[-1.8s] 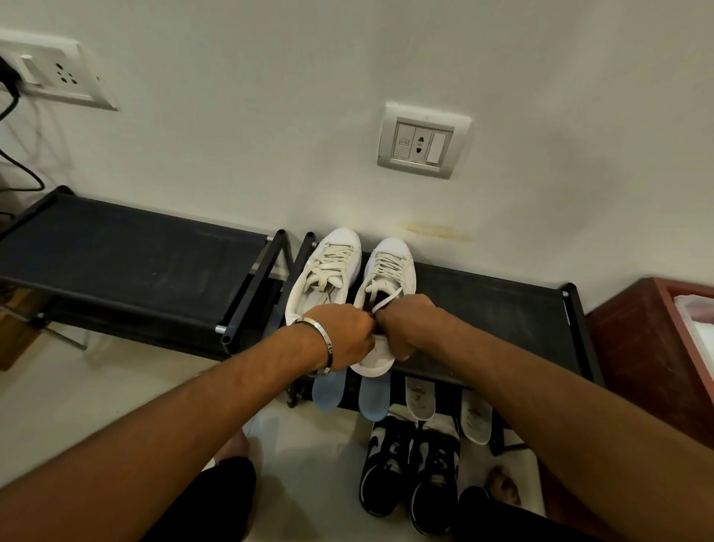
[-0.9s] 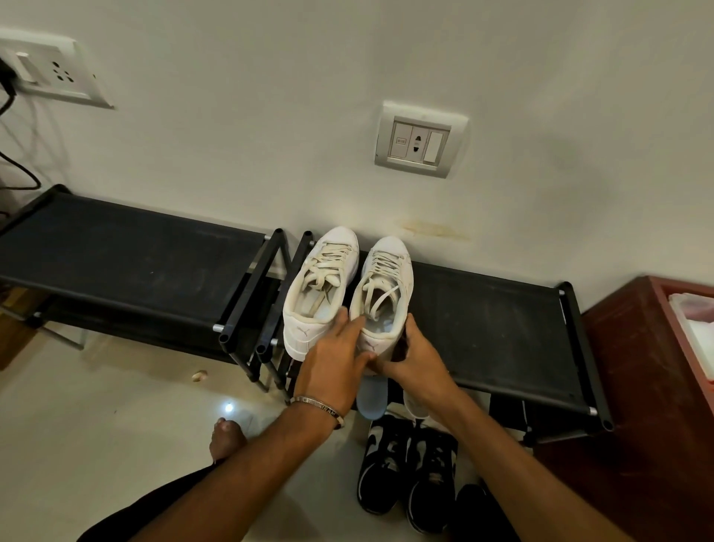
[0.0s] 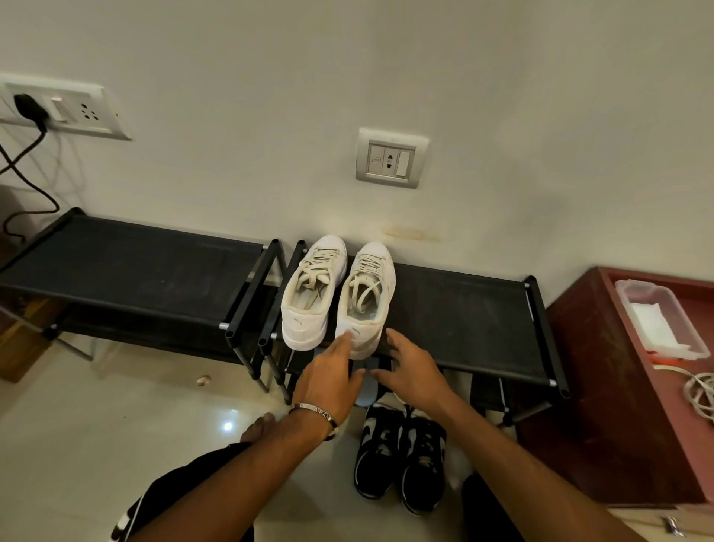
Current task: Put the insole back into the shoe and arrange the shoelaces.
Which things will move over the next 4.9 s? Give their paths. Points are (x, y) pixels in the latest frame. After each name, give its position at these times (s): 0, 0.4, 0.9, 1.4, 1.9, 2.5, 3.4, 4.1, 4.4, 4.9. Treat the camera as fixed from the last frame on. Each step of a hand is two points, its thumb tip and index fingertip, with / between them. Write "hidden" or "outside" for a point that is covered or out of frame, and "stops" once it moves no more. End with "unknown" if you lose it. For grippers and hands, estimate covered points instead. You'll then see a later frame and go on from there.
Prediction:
black and white Nike sneaker: (379, 449) (379, 449) (381, 446) (378, 450) (378, 457) (378, 459) (378, 498) (420, 462) (439, 397) (438, 307)
black shoelace: (383, 431) (383, 431) (383, 431) (383, 431) (383, 431) (383, 431) (383, 470) (424, 414) (439, 348) (438, 279)
left hand: (363, 367)/(353, 328) (381, 434)/(377, 411) (378, 438)/(376, 417) (374, 439)/(367, 428) (384, 452)/(374, 433) (377, 447)/(371, 434) (373, 498)/(374, 470) (408, 455)/(401, 430) (425, 390)/(416, 369) (425, 306)/(423, 289)
right hand: (373, 375)/(377, 331) (407, 445)/(412, 410) (395, 462)/(399, 446) (392, 446)/(405, 425) (383, 443)/(391, 440) (386, 469)/(395, 447) (407, 499)/(404, 501) (470, 453)/(467, 468) (483, 387)/(477, 400) (467, 308)/(456, 278)

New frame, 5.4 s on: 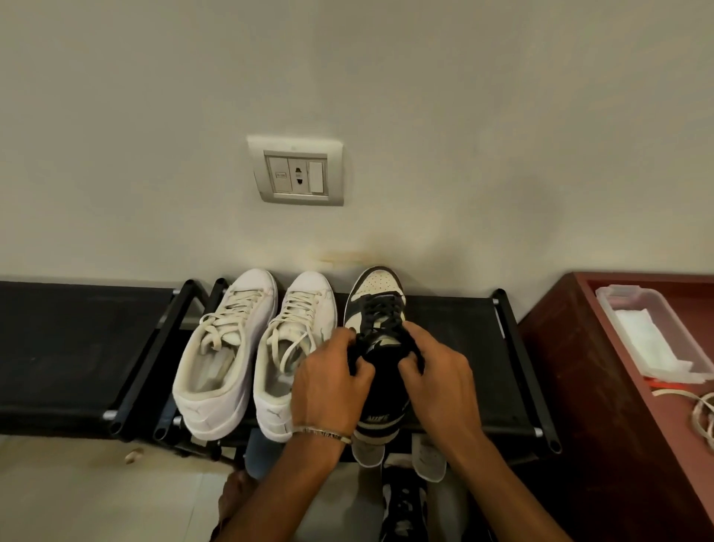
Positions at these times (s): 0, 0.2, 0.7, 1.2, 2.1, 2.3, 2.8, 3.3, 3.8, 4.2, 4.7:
black and white Nike sneaker: (378, 355) (382, 350) (374, 329) stops
black shoelace: (380, 314) (384, 318) (400, 323) (400, 271) (408, 226) (412, 234) (361, 221) (412, 253) (426, 247) (384, 303) (406, 292)
left hand: (361, 352)/(357, 335) (365, 351)/(362, 335) (346, 296)/(355, 319) (358, 243)/(375, 239) (380, 278)/(401, 274) (412, 283)/(426, 296) (361, 204)/(381, 227) (405, 298)/(420, 309) (372, 248)/(391, 253) (393, 258)/(400, 253) (425, 326)/(429, 316)
right hand: (407, 353)/(400, 318) (406, 354)/(399, 321) (436, 317)/(427, 310) (429, 251)/(417, 251) (420, 218)/(395, 223) (425, 212)/(405, 213) (375, 302)/(364, 320) (431, 226)/(396, 251) (476, 209)/(435, 224) (380, 339)/(363, 339) (406, 307)/(381, 300)

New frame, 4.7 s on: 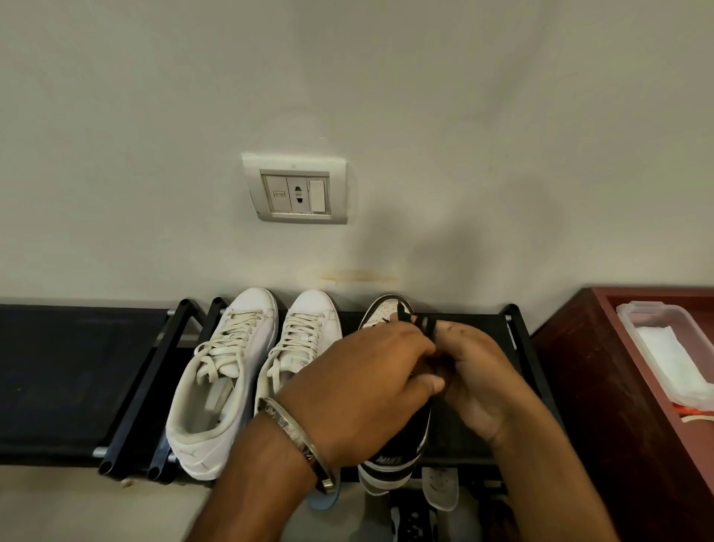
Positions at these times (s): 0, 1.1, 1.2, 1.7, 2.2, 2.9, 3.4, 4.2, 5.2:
black and white Nike sneaker: (397, 419) (388, 382) (388, 383) (390, 380) (391, 390) (391, 392) (386, 384) (390, 394) (392, 391)
black shoelace: (419, 326) (395, 347) stops
left hand: (444, 373)/(447, 357) (397, 363)/(387, 400) (397, 372)/(384, 405) (406, 385)/(395, 414) (395, 385)/(390, 412) (393, 379)/(378, 412) (408, 378)/(412, 410) (377, 362)/(384, 352) (384, 434)/(368, 380)
right hand: (420, 341)/(392, 334) (372, 413)/(358, 386) (367, 435)/(354, 408) (376, 432)/(368, 400) (414, 428)/(405, 456) (393, 431)/(382, 434) (392, 427)/(381, 419) (417, 372)/(410, 349) (390, 448)/(408, 343)

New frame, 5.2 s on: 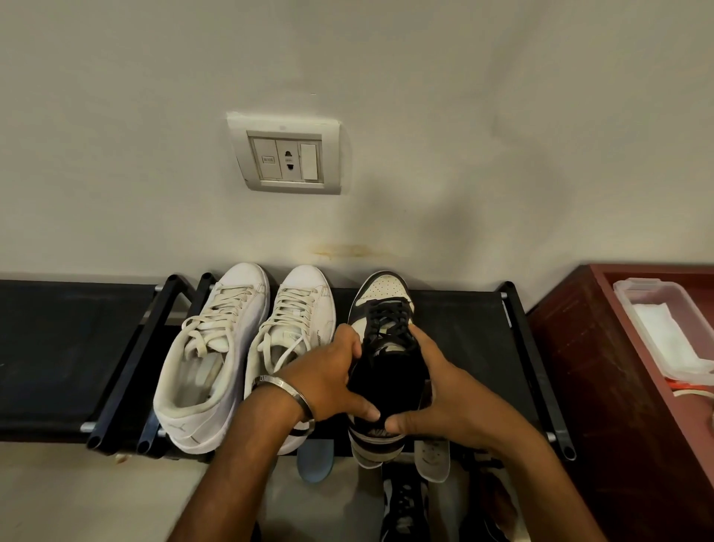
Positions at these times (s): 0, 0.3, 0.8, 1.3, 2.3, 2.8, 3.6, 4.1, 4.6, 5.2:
black and white Nike sneaker: (386, 364) (385, 366) (370, 361) stops
black and white Nike sneaker: (405, 505) (405, 505) (405, 505) (405, 505) (405, 505) (405, 505) (403, 513) outside outside outside
black shoelace: (387, 324) (388, 324) (374, 319) stops
black shoelace: (406, 506) (406, 506) (406, 506) (406, 506) (406, 506) (406, 506) (406, 506) (408, 539) outside outside
left hand: (377, 407)/(362, 353) (374, 376)/(356, 344) (345, 357)/(340, 339) (346, 357)/(341, 340) (479, 503)/(453, 506) (406, 540)/(394, 520) (388, 529)/(384, 530) outside outside outside
right hand: (383, 420)/(403, 317) (393, 375)/(393, 336) (391, 365)/(380, 332) (399, 361)/(387, 323) (462, 475)/(465, 480) outside/(447, 526) (428, 535)/(430, 529) outside outside outside

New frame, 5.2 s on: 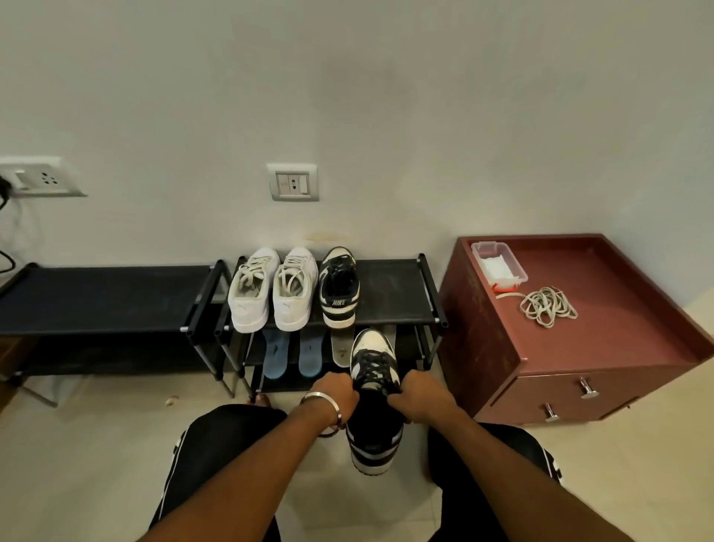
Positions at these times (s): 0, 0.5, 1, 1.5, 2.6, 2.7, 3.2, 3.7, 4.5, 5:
black and white Nike sneaker: (374, 402) (395, 317) (393, 275) (388, 271) (397, 264) stops
black shoelace: (374, 370) (392, 289) (390, 257) (386, 258) (390, 255) (389, 253) (397, 256) (393, 254) (384, 259) (383, 256)
left hand: (351, 389)/(344, 396) (373, 309)/(366, 317) (374, 272)/(370, 280) (371, 271)/(367, 278) (386, 241)/(378, 256) (386, 228)/(381, 244) (381, 268)/(380, 266) (376, 253)/(387, 252) (378, 270)/(380, 268) (377, 265)/(377, 267)
right hand: (392, 397)/(406, 406) (415, 317)/(425, 330) (411, 276)/(415, 286) (406, 276)/(409, 285) (398, 251)/(396, 254) (396, 250)/(393, 252) (409, 249)/(403, 247) (402, 250)/(396, 249) (384, 250)/(380, 256) (382, 244)/(378, 252)

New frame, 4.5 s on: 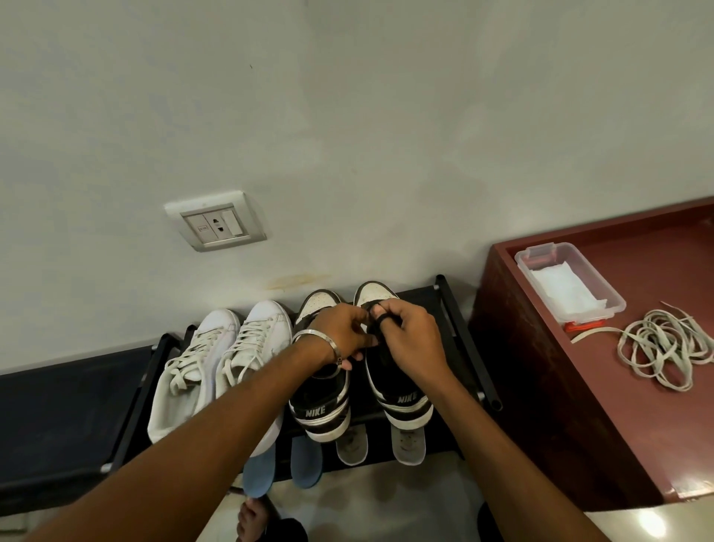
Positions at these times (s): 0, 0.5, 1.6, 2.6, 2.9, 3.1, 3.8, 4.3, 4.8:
black shoelace: (379, 321) (375, 319) (399, 269) (391, 200) (387, 199) (382, 200) (362, 281) (358, 288) (412, 252)
left hand: (372, 342)/(374, 336) (369, 332)/(370, 337) (395, 239)/(399, 262) (417, 90)/(406, 124) (403, 88)/(392, 119) (384, 92)/(371, 126) (316, 272)/(307, 288) (334, 265)/(335, 270) (398, 222)/(412, 224)
right hand: (376, 308)/(370, 319) (370, 304)/(363, 320) (410, 238)/(401, 221) (403, 279)/(376, 294) (400, 277)/(365, 289) (397, 274)/(380, 281) (417, 274)/(411, 261) (398, 312)/(385, 328) (402, 325)/(385, 330)

